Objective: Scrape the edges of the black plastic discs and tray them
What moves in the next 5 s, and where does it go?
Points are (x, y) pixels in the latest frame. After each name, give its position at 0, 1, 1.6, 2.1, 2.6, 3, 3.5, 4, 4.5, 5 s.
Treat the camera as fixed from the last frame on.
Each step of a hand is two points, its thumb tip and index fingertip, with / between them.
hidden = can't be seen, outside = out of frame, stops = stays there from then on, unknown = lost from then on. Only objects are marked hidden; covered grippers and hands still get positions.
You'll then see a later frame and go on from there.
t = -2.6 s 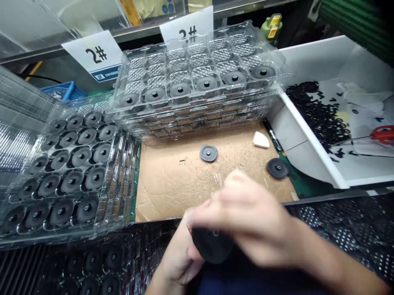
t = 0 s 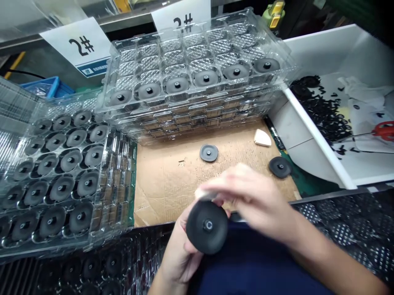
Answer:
white wedge sponge: (206, 195) (196, 244) (238, 197) (207, 244) (215, 193) (236, 194) (188, 234) (209, 190) (241, 199) (188, 220)
black plastic disc: hidden hidden (198, 249) (214, 246) (205, 230) (203, 223) (205, 223) (205, 229) (201, 221) (203, 236)
right hand: (220, 198)/(201, 201) (222, 254)/(198, 245) (241, 197)/(226, 189) (245, 252)/(211, 242) (225, 198)/(206, 199) (234, 201)/(221, 189) (217, 252)/(193, 241) (224, 192)/(203, 191) (242, 197)/(232, 188) (211, 239)/(188, 228)

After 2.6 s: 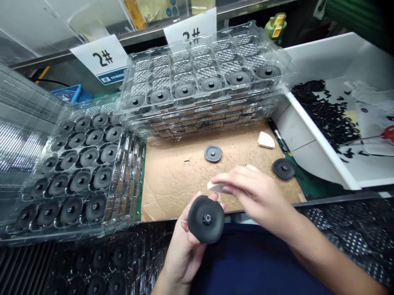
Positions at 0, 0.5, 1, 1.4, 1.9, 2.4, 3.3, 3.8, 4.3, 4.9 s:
white wedge sponge: (217, 187) (236, 189) (191, 218) (211, 182) (242, 195) (191, 207) (201, 239) (195, 214) (189, 193) (196, 183)
black plastic disc: (206, 219) (205, 212) (207, 211) (206, 216) (203, 209) (205, 223) (194, 213) (205, 219) (186, 220) (164, 220)
left hand: (207, 228)/(203, 194) (203, 223)/(200, 193) (205, 217)/(205, 191) (201, 226)/(206, 193) (191, 217)/(203, 187) (191, 226)/(208, 195) (199, 225)/(195, 192) (202, 231)/(199, 196) unknown
right hand: (225, 190)/(208, 191) (234, 193)/(222, 183) (215, 231)/(195, 222) (224, 182)/(205, 182) (243, 192)/(233, 184) (210, 218)/(191, 212) (203, 230)/(184, 225) (226, 214)/(208, 209) (198, 197)/(181, 199) (215, 189)/(210, 190)

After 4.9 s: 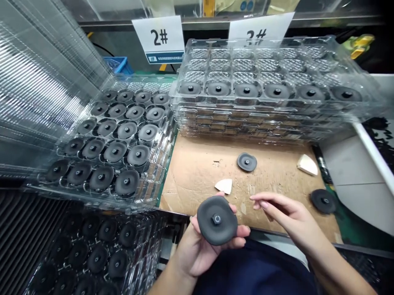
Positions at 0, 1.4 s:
black plastic disc: (217, 220) (269, 294)
left hand: (196, 218)/(218, 194) outside/(241, 210)
right hand: (258, 201)/(248, 199) outside/(279, 294)

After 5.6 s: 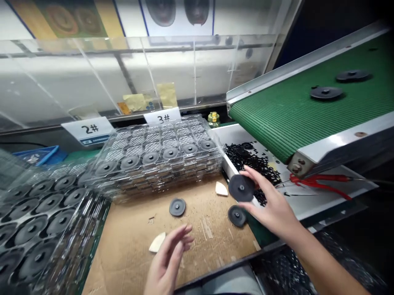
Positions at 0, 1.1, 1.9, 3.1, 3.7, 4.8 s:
white wedge sponge: (158, 243) (158, 243) (158, 243) (129, 286) (139, 271) (141, 280)
black plastic disc: (241, 188) (120, 292) outside (149, 272) (163, 261) outside
left hand: (184, 239)/(189, 223) (110, 294)/(127, 267) outside/(111, 274) (140, 284)/(151, 253) (158, 292)/(165, 255) outside/(162, 275)
right hand: (241, 198)/(244, 168) (144, 284)/(145, 247) outside/(104, 275) (140, 283)/(127, 279) (155, 288)/(140, 278) (153, 280)/(136, 289)

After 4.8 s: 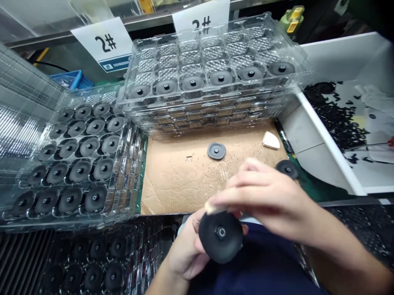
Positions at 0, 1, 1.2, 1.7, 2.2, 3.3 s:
white wedge sponge: (214, 208) (220, 199) (219, 197) (218, 192) stops
black plastic disc: (221, 234) (196, 217) (200, 218) (204, 202) (238, 212) (284, 169)
left hand: (211, 248)/(224, 206) (198, 242)/(187, 195) (205, 242)/(189, 196) (190, 192)/(217, 195) (224, 197)/(246, 205) unknown
right hand: (232, 212)/(211, 216) (221, 200)/(213, 191) (219, 199)/(210, 192) (227, 196)/(220, 186) (244, 232)/(236, 189) (281, 175)/(290, 156)

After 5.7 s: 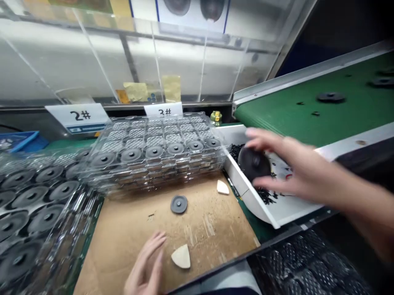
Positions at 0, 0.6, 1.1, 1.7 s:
white wedge sponge: (182, 256) (182, 256) (182, 256) (162, 240)
black plastic disc: (254, 163) (172, 277) (147, 268) (144, 266)
left hand: (164, 251)/(164, 241) (155, 294)/(168, 245) (127, 273)/(141, 249) (129, 280)/(141, 251)
right hand: (251, 176)/(244, 133) (178, 291)/(161, 252) (188, 242)/(180, 237) (158, 252)/(152, 242)

